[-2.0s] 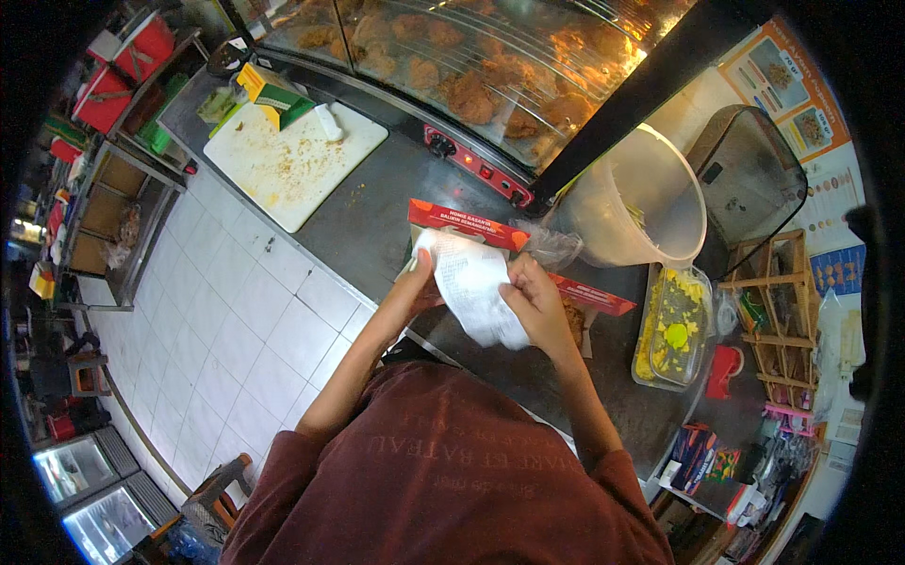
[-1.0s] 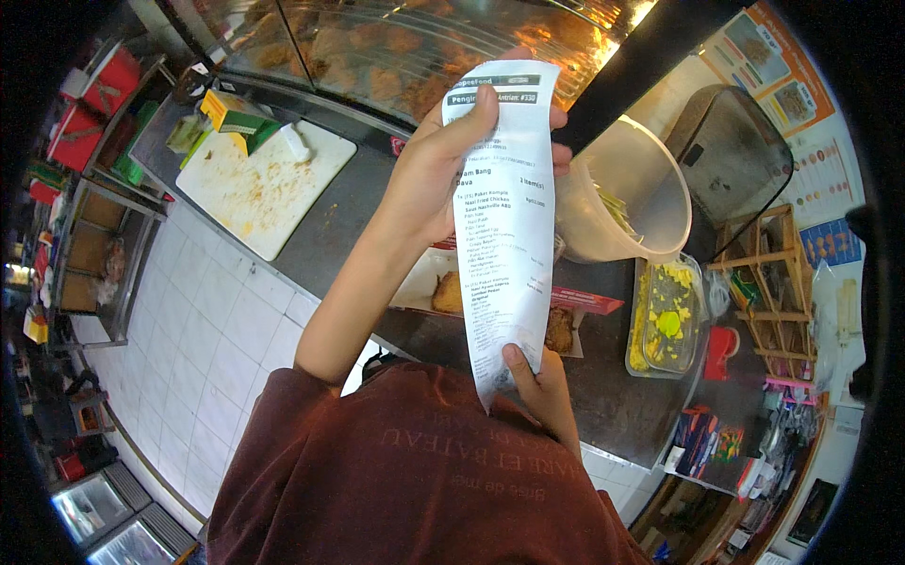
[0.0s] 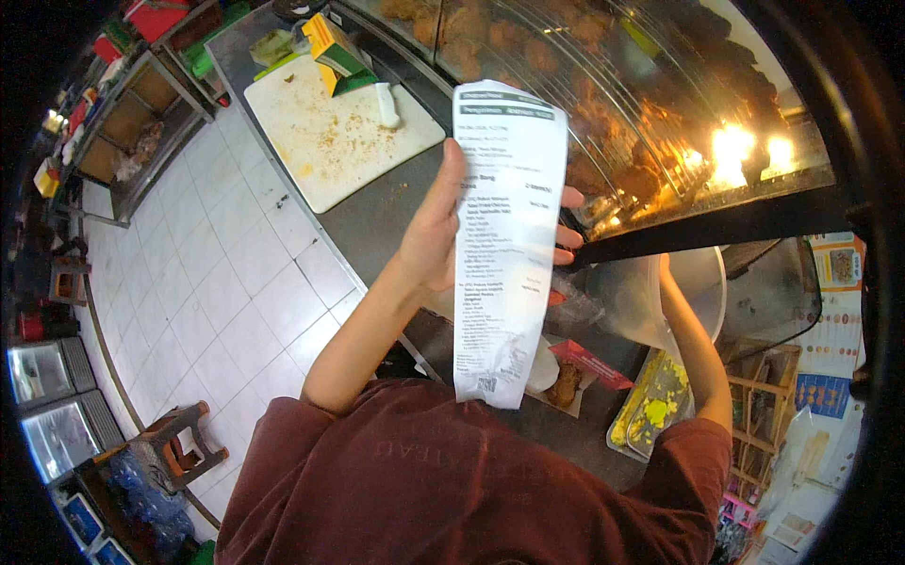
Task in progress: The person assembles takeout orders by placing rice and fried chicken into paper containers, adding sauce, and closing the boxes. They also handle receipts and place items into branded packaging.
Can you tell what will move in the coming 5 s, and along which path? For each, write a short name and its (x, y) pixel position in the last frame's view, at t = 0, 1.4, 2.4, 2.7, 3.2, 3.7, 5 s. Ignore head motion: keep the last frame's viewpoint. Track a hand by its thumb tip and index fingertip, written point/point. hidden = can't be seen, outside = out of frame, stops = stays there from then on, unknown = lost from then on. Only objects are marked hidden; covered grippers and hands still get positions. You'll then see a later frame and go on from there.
long white paper receipt: (505, 243) (343, 327) (573, 464) (607, 420) (571, 412) (574, 425) (615, 444)
red paper takeout box: hidden (424, 278) (562, 369) stops
lime green measuring scoop: (655, 411) (655, 411) (649, 394) (678, 394) (639, 421) (626, 427) (637, 421)
metal mesh tray of scrambled egg: (655, 407) (655, 407) (655, 407) (660, 402) (644, 389) (646, 394) (657, 397)
left hand: (442, 142)/(560, 163) (360, 277)/(361, 258) (589, 452)/(597, 434) (644, 417)/(650, 393) (617, 404)/(609, 405) (620, 405)/(615, 402) (647, 399)/(643, 399)
right hand: (628, 271)/(630, 268) (467, 290)/(463, 314) (632, 403)/(635, 409) (665, 408)/(663, 411) (630, 433)/(629, 434) (621, 439)/(621, 442) (654, 434)/(648, 438)

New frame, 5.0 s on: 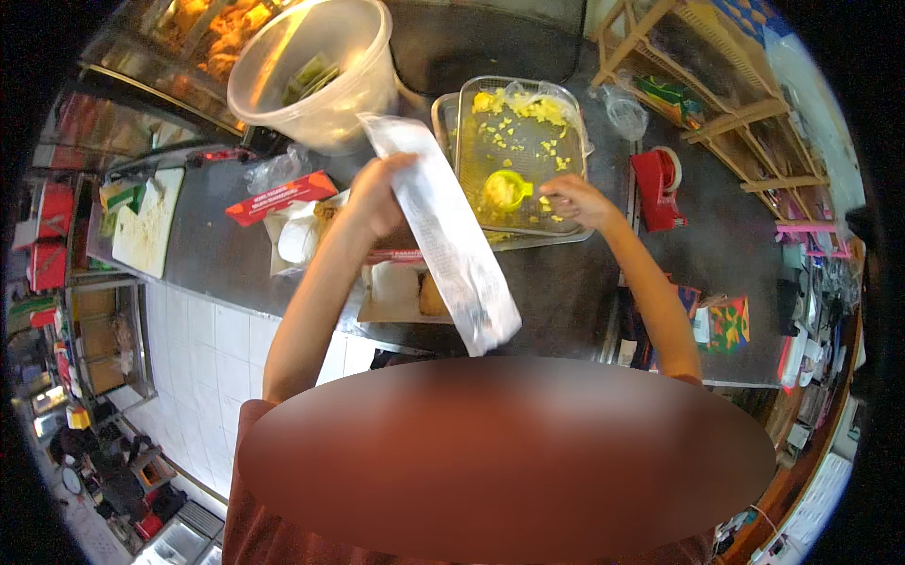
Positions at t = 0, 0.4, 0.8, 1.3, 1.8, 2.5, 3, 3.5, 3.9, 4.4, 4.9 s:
long white paper receipt: (450, 237) (368, 352) (370, 363) (310, 308) (271, 300) (258, 312) (249, 320) (262, 295) (519, 263) (548, 301) (550, 306)
lime green measuring scoop: (506, 191) (456, 301) (428, 255) (527, 183) (523, 121) stops
clear packet of red-brown sauce: hidden hidden hidden hidden hidden hidden hidden (542, 306) (430, 270) stops
left hand: (416, 158)/(433, 162) (380, 361)/(389, 321) (407, 361)/(408, 318) (324, 309)/(329, 290) (233, 264)/(236, 256) (212, 293)/(214, 296) (184, 308)/(187, 295) (219, 276)/(226, 267) (517, 220)/(511, 211) (511, 360)/(535, 329) (518, 369)/(545, 333)
right hand: (541, 188)/(541, 199) (500, 292)/(498, 302) (472, 292)/(453, 271) (538, 243)/(535, 223) (810, 130)/(813, 134) (808, 145)/(813, 151) (801, 138)/(807, 132) (571, 296)/(583, 259) (532, 301)/(526, 282) (566, 288)/(571, 296) (544, 281)/(550, 287)

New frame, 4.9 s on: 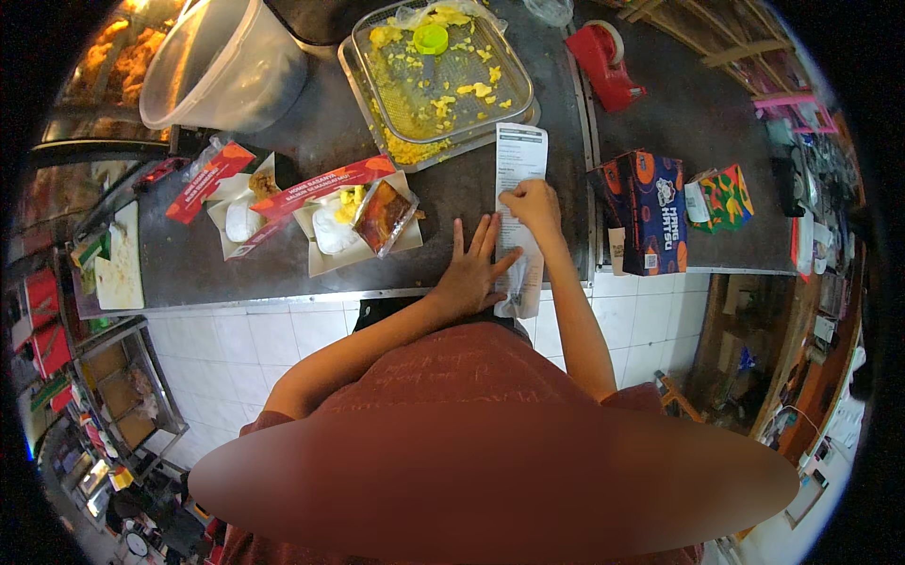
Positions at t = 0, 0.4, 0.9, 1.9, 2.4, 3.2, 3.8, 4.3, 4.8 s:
long white paper receipt: (520, 219) (522, 217) (554, 177) stops
red paper takeout box: (353, 218) (353, 218) (353, 218) (347, 214) (369, 251) (352, 253) (331, 212) (325, 216) (323, 187)
left hand: (503, 295)/(521, 249) (503, 291)/(518, 248) (298, 225)/(248, 224) (282, 257)/(260, 217) (330, 299)/(322, 283) (334, 286)/(327, 272) (345, 215)/(362, 217) (286, 255)/(312, 248) (300, 237)/(322, 225)
right hand: (506, 194)/(516, 200) (520, 194)/(525, 194) (491, 190)/(503, 159) (403, 170)/(369, 121) (430, 282)/(417, 250) (522, 155)/(519, 150) (607, 82)/(612, 84) (643, 103)/(657, 113) (358, 218)/(379, 217)

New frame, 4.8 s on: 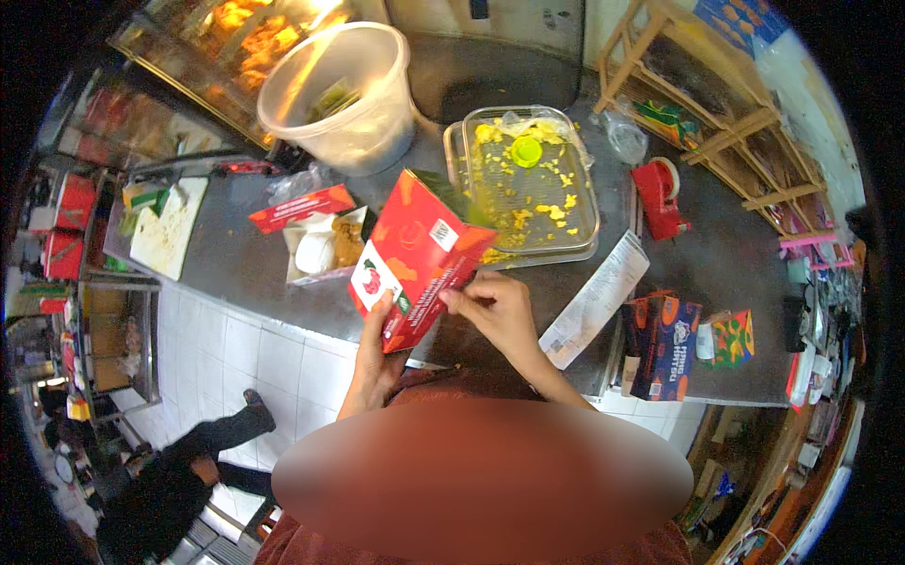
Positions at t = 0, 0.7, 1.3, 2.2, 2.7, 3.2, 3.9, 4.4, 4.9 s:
red paper takeout box: (417, 264) (432, 313) stops
lime green measuring scoop: (526, 151) (526, 151) (553, 124) (523, 155) (494, 185) (512, 200) (505, 204) (485, 203) (495, 247)
metal mesh tray of scrambled egg: (530, 181) (530, 181) (529, 178) (527, 184) (523, 189) (521, 189) (521, 190) (513, 187) (522, 188)
left hand: (380, 296)/(395, 290) (417, 324)/(400, 302) (496, 251)/(476, 220) (501, 236)/(476, 201) (477, 230)/(462, 205) (476, 249)/(472, 246) (476, 245)/(471, 238) (473, 249)/(465, 239) (462, 241)/(466, 233)
right hand: (444, 303)/(458, 307) (524, 171)/(541, 180) (559, 156)/(557, 155) (519, 182)/(530, 185) (511, 207)/(518, 207) (528, 230)/(539, 233) (535, 202)/(531, 212) (508, 222)/(514, 223) (526, 234)/(529, 245)

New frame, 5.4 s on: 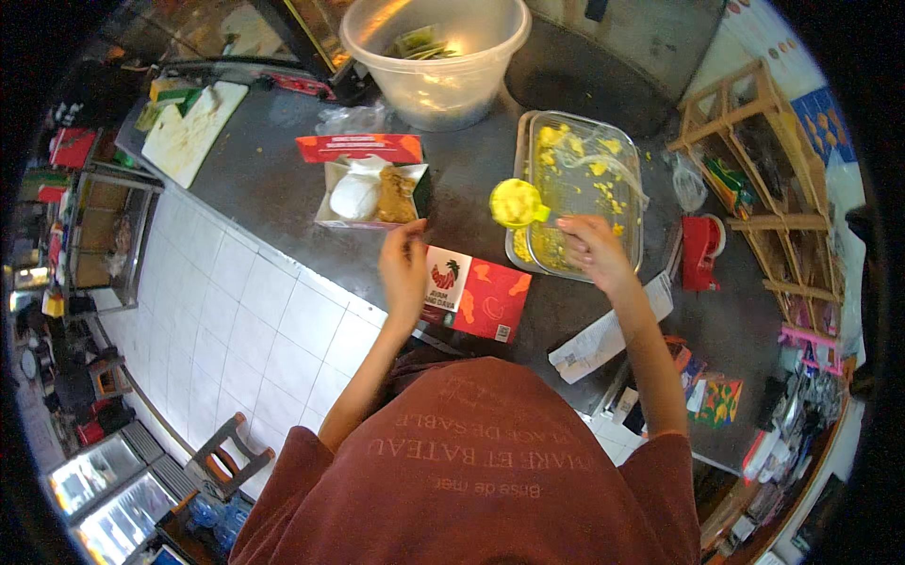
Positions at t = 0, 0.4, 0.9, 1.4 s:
lime green measuring scoop: (516, 203) (400, 175) (565, 190) (563, 179)
left hand: (417, 239)/(420, 227) (299, 256)/(302, 242) (404, 12)/(417, 12) (421, 59)/(425, 61)
right hand: (560, 222)/(561, 232) (422, 216)/(405, 195) (585, 241)/(597, 216) (608, 454)/(607, 443)

